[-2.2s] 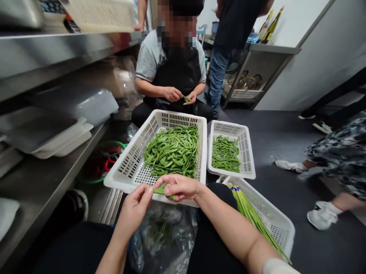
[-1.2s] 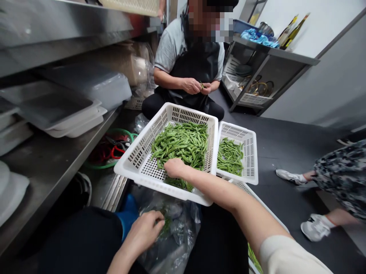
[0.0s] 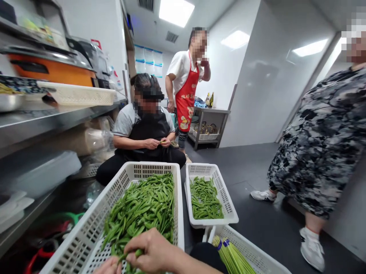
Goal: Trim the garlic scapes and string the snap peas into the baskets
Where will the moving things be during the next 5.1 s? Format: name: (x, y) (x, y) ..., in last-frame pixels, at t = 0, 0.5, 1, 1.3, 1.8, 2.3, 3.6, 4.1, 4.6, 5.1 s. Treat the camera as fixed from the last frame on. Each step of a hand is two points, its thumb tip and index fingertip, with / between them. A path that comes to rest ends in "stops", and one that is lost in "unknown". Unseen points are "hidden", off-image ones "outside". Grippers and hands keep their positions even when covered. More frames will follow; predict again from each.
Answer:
green snap pea pod: (129, 255) (146, 227) (145, 264) (155, 226) hidden hidden hidden hidden hidden hidden
green snap pea pod: hidden hidden hidden hidden hidden (147, 235) (142, 244) (140, 253) (148, 243) (157, 216)
right hand: (130, 256)/(126, 255) (140, 228)/(144, 227) (132, 256)/(138, 269) (146, 217)/(146, 222) (150, 259)/(151, 265) (139, 253)/(145, 246) (136, 251)/(138, 255) outside/(138, 263) (144, 228)/(141, 235) (146, 220)/(152, 221)

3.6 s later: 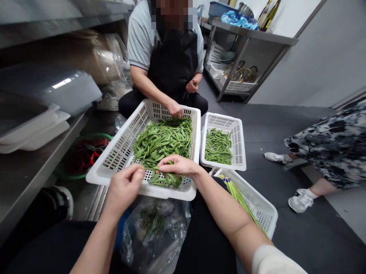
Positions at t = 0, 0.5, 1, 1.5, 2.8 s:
green snap pea pod: (160, 167) (159, 172) (166, 167) (174, 149) hidden
left hand: (142, 172)/(143, 179) (154, 169)/(147, 180) (152, 180)/(139, 197) (138, 226)/(151, 215) (159, 165)/(153, 161)
right hand: (156, 170)/(157, 173) (150, 183)/(157, 178) (161, 155)/(159, 160) (163, 150)/(169, 153) (167, 150)/(169, 154)

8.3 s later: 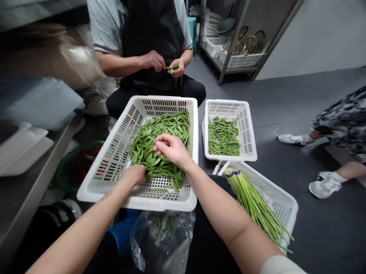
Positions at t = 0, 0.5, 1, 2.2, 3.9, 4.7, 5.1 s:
green snap pea pod: hidden (133, 174) (136, 179) (130, 181) hidden hidden hidden
right hand: (156, 144)/(154, 145) (142, 179)/(145, 179) (139, 183)/(139, 181) (120, 193)/(128, 182) (173, 127)/(172, 129) (141, 170)/(145, 174) (138, 167)/(142, 171)

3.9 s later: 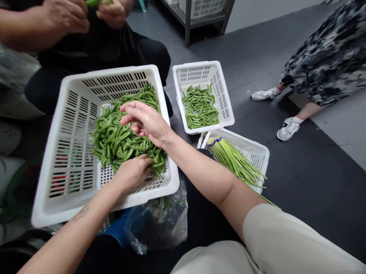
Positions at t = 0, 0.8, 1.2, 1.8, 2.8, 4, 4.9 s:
green snap pea pod: hidden (88, 180) (84, 180) (90, 188) (126, 129) (120, 133) hidden
left hand: (149, 167)/(154, 167) (87, 191)/(90, 179) (96, 187)/(96, 181) (85, 191)/(90, 171) (139, 231)/(145, 236) unknown
right hand: (121, 108)/(121, 112) (88, 177)/(99, 179) (87, 173)/(92, 176) (98, 185)/(85, 188) (107, 116)/(108, 123) (95, 145)/(111, 142) (93, 181)/(95, 181)

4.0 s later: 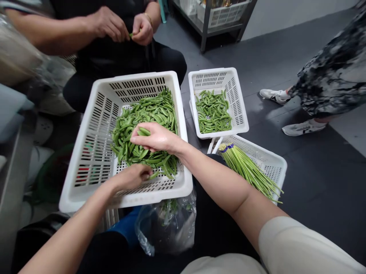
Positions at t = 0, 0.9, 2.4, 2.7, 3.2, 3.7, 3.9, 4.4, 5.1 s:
green snap pea pod: hidden (116, 175) (109, 166) (110, 183) (149, 146) hidden hidden hidden hidden
green snap pea pod: hidden hidden hidden hidden hidden hidden (139, 147) (114, 176) (99, 170)
right hand: (122, 142)/(135, 141) (117, 175)/(119, 175) (102, 153)/(116, 153) (86, 211)/(102, 199) (131, 133)/(136, 134) (146, 156)/(145, 153) (131, 153)/(137, 155) (102, 165)/(111, 162) (94, 173)/(108, 163)

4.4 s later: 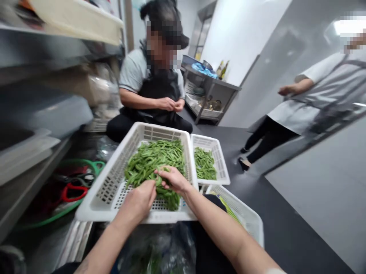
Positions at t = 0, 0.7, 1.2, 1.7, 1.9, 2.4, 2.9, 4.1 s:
green snap pea pod: (159, 180) (156, 171) (157, 170) (150, 175) (150, 170) hidden hidden hidden
left hand: (155, 183)/(157, 187) (148, 164)/(147, 172) (157, 166)/(150, 175) (145, 162)/(137, 177) (142, 162)/(134, 177) (118, 171)/(116, 175) (136, 175)/(131, 183) (148, 173)/(143, 183)
right hand: (158, 168)/(159, 169) (162, 169)/(159, 168) (153, 174)/(156, 177) (142, 169)/(144, 173) (142, 159)/(144, 164) (145, 187)/(146, 187) (146, 181)/(150, 178) (139, 178)/(150, 175)

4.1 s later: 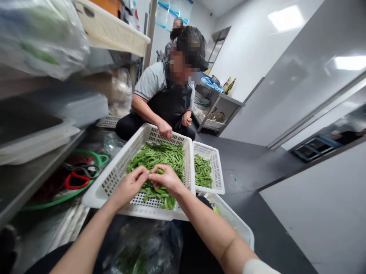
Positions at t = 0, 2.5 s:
left hand: (151, 171)/(145, 179) (178, 231)/(166, 233)
right hand: (143, 173)/(152, 174) (213, 152)/(214, 157)

